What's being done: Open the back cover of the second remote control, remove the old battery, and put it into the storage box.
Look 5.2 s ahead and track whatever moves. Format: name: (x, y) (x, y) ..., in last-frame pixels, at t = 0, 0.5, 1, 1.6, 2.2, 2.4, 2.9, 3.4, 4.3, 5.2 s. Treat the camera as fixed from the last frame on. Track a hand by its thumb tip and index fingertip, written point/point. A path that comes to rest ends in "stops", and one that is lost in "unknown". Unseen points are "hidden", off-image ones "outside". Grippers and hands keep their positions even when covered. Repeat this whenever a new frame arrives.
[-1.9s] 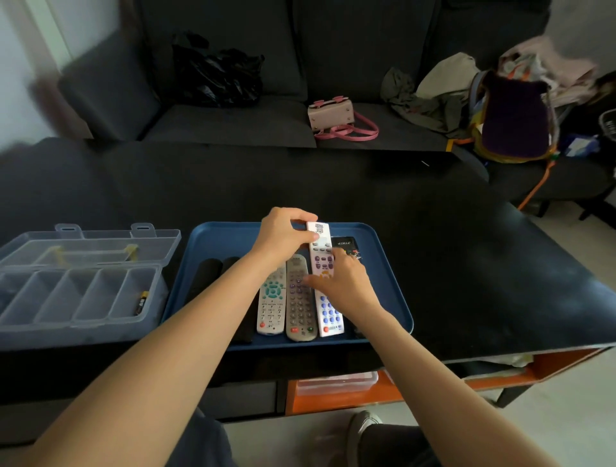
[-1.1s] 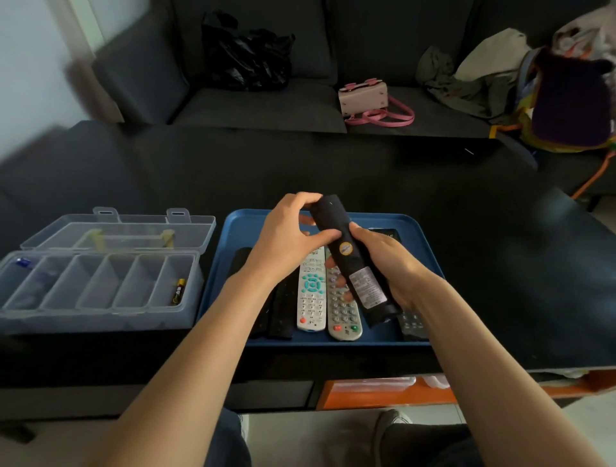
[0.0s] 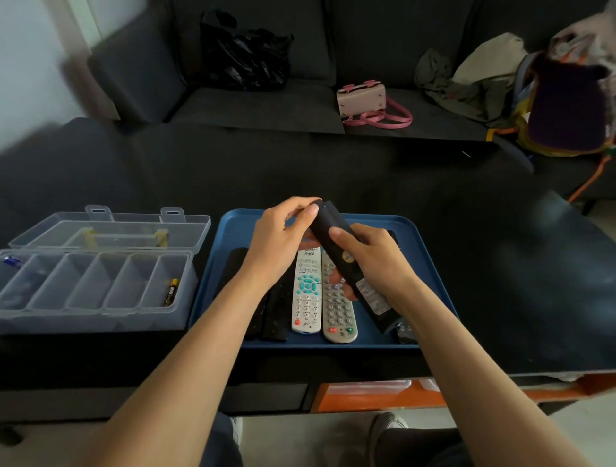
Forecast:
long white remote with black back: (354, 267) (367, 266) (388, 271) (379, 274) (373, 274) (371, 275) (365, 277) (368, 273) (365, 274) (361, 279)
black battery cover: (322, 214) (317, 198) (354, 264) hidden hidden hidden hidden hidden hidden hidden
blue and yellow battery: hidden (346, 226) (373, 225) (363, 230) (355, 231) (353, 231) (344, 230) (344, 223) hidden hidden
blue and yellow battery: hidden (354, 223) (380, 224) (369, 229) (361, 229) (359, 229) (352, 234) (357, 232) (353, 227) (350, 234)
left hand: (313, 206)/(321, 199) (315, 198)/(309, 194) (358, 265)/(360, 262) (361, 238)/(351, 209) (357, 240)/(347, 219) (355, 240)/(345, 217) (349, 226)/(337, 218) (356, 222)/(343, 212) (353, 234)/(346, 204) (344, 243)/(352, 228)
right hand: (331, 226)/(330, 239) (364, 224)/(348, 246) (388, 232)/(369, 247) (377, 233)/(361, 247) (372, 234)/(358, 239) (369, 235)/(356, 240) (362, 234)/(351, 246) (366, 231)/(353, 243) (364, 230)/(349, 243) (358, 238)/(340, 259)

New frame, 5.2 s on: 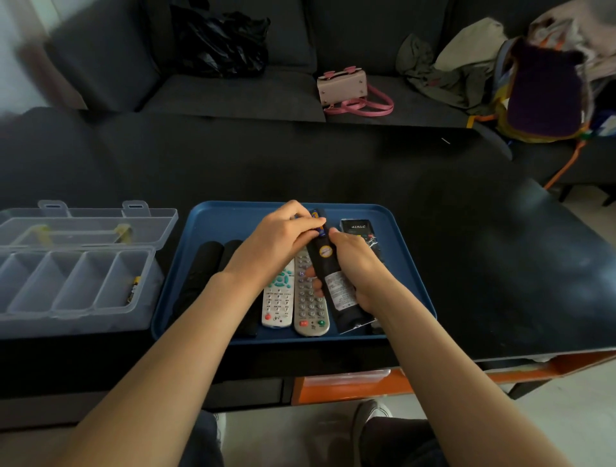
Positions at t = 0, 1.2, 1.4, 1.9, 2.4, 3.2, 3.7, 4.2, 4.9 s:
long white remote with black back: (333, 271) (72, 276) (38, 280) (64, 266) (163, 256) (120, 270) (4, 279) (8, 286) (13, 284)
blue and yellow battery: hidden outside outside (15, 242) (131, 252) (127, 294) stops
blue and yellow battery: (319, 224) hidden hidden hidden hidden (132, 292) stops
left hand: (316, 234)/(324, 218) outside outside outside/(12, 239) (115, 265)/(127, 256) (12, 233)/(38, 219) outside outside outside
right hand: (330, 228)/(311, 250) (48, 221)/(35, 261) (14, 225)/outside (41, 214)/(29, 248) (144, 203)/(136, 230) (104, 214)/(90, 247) outside outside outside

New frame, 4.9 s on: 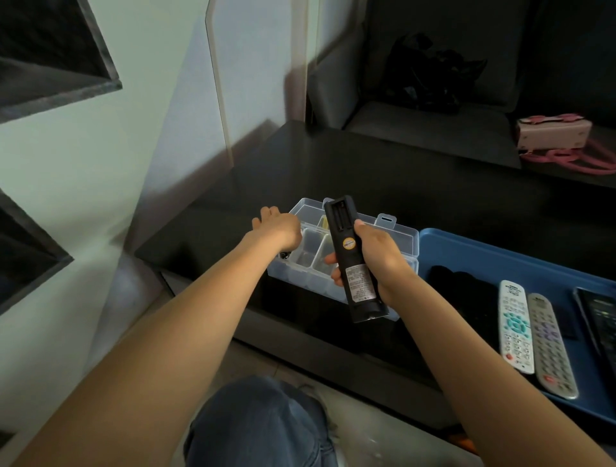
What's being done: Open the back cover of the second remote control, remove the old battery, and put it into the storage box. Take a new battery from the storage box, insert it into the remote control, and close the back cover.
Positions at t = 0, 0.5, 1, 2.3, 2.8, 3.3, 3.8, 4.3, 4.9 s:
long white remote with black back: (353, 260) (356, 260) (368, 269) (535, 327) (533, 325) (535, 325) stops
purple and silver battery: hidden hidden (319, 214) (495, 283) (501, 282) (505, 277) (499, 274) (514, 279) (514, 288)
purple and silver battery: hidden hidden (314, 210) (488, 265) (489, 272) (498, 270) (474, 272) (497, 262) (484, 254)
left hand: (293, 233)/(288, 225) (305, 231)/(279, 226) (322, 216)/(317, 218) (502, 273)/(515, 268) (499, 274)/(498, 273) (500, 276)/(516, 268) (503, 275)/(507, 263) (513, 279)/(521, 261) (515, 276)/(512, 273)
right hand: (355, 221)/(335, 236) (358, 222)/(338, 238) (371, 231)/(350, 245) (543, 286)/(513, 295) (541, 285)/(508, 296) (542, 285)/(511, 295) (543, 284)/(512, 295) (543, 284)/(509, 294) (535, 285)/(515, 300)

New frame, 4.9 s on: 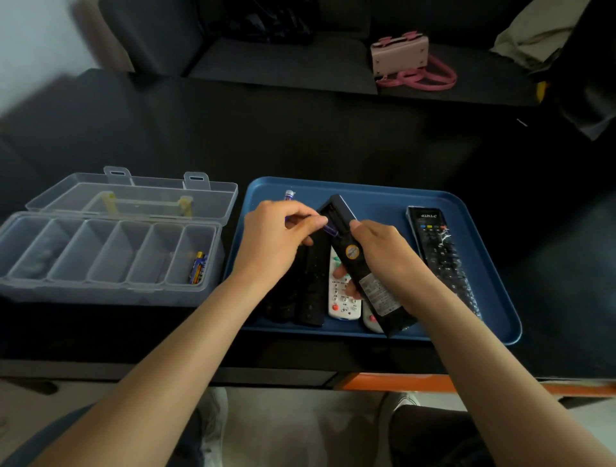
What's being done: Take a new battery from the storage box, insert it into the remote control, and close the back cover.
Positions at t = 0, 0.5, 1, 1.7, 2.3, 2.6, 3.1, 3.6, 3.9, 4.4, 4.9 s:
long white remote with black back: (361, 267) (355, 270) (353, 271) (361, 262) (357, 266) (358, 266) (353, 270) (348, 267) (353, 266) (364, 273) (437, 277)
purple and silver battery: (328, 228) (322, 227) (328, 232) (335, 215) (328, 215) (328, 212) (323, 213) (319, 214) (326, 215) (337, 217) (422, 228)
purple and silver battery: (289, 196) (278, 194) (304, 207) (311, 198) (321, 218) (333, 220) (334, 219) (325, 212) (333, 215) (344, 215) (429, 226)
left hand: (325, 215)/(324, 212) (321, 215)/(315, 205) (330, 220)/(324, 214) (317, 212)/(340, 179) (328, 217)/(325, 202) (341, 223)/(343, 197) (341, 224)/(336, 201) (339, 220)/(329, 191) (338, 219)/(331, 189) (353, 221)/(347, 201) (395, 249)/(402, 227)
right hand: (351, 219)/(337, 241) (345, 223)/(331, 245) (346, 224)/(332, 242) (354, 215)/(333, 237) (350, 219)/(335, 244) (351, 219)/(334, 243) (346, 222)/(330, 244) (346, 222)/(325, 241) (350, 220)/(331, 243) (361, 227)/(344, 244) (438, 242)/(421, 244)

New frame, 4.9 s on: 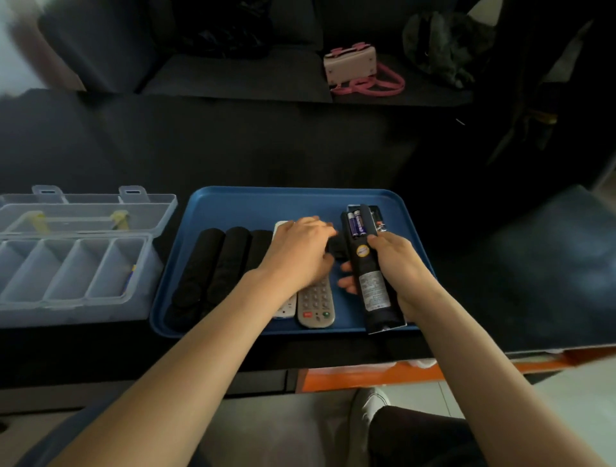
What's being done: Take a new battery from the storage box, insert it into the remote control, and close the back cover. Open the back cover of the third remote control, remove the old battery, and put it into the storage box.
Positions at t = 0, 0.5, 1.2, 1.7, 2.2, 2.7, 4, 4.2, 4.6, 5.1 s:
long white remote with black back: (370, 270) (379, 265) (327, 267) (313, 267) (315, 261) (330, 248) (336, 251) stops
black battery cover: (336, 246) (334, 221) (302, 223) (293, 222) (298, 214) (319, 202) hidden hidden hidden hidden
gray remote with rounded black back: (315, 294) (315, 294) (315, 294) (315, 294) (315, 294) (315, 294) (309, 278) (308, 276) (305, 247) (305, 250)
left hand: (331, 247)/(338, 225) (331, 210)/(332, 205) (294, 204)/(299, 198) (296, 211)/(293, 201) (303, 206)/(295, 191) (301, 214)/(296, 189) (280, 248)/(294, 230) (278, 246)/(291, 225) (293, 222)/(287, 185) (295, 233)/(283, 186)
right hand: (367, 236)/(353, 240) (374, 232)/(363, 235) (322, 227)/(312, 253) (310, 226)/(300, 248) (316, 215)/(306, 237) (334, 223)/(313, 218) (302, 252)/(318, 239) (298, 256)/(318, 244) (303, 225)/(282, 236) (296, 224)/(281, 232)

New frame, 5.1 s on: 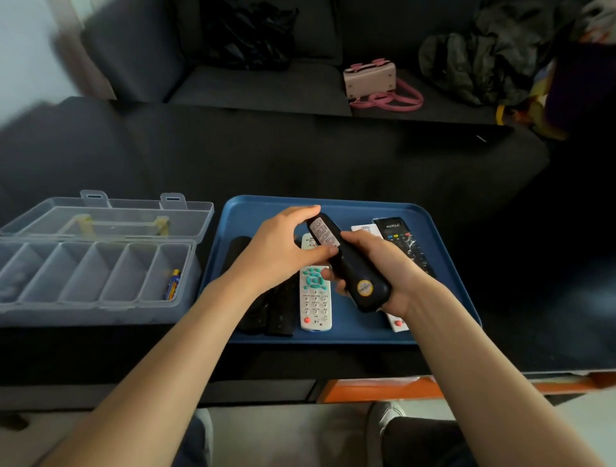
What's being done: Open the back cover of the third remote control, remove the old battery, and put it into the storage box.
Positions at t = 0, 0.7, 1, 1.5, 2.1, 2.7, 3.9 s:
gray remote with rounded black back: (348, 262) (351, 262) (359, 260) (381, 252) (364, 256) (357, 260) (362, 256)
dark battery with white lettering: hidden hidden hidden (359, 226) (337, 224) hidden (310, 223)
dark battery with white lettering: hidden hidden hidden (367, 224) hidden hidden (340, 229)
left hand: (335, 245)/(321, 198) (331, 246)/(346, 216) (341, 245)/(342, 212) (345, 249)/(351, 251) (345, 230)/(336, 196) (342, 241)/(339, 208) (345, 233)/(333, 215)
right hand: (335, 236)/(319, 243) (335, 233)/(320, 246) (342, 233)/(329, 245) (369, 226)/(355, 235) (349, 227)/(331, 238) (349, 229)/(332, 245) (353, 227)/(335, 239)

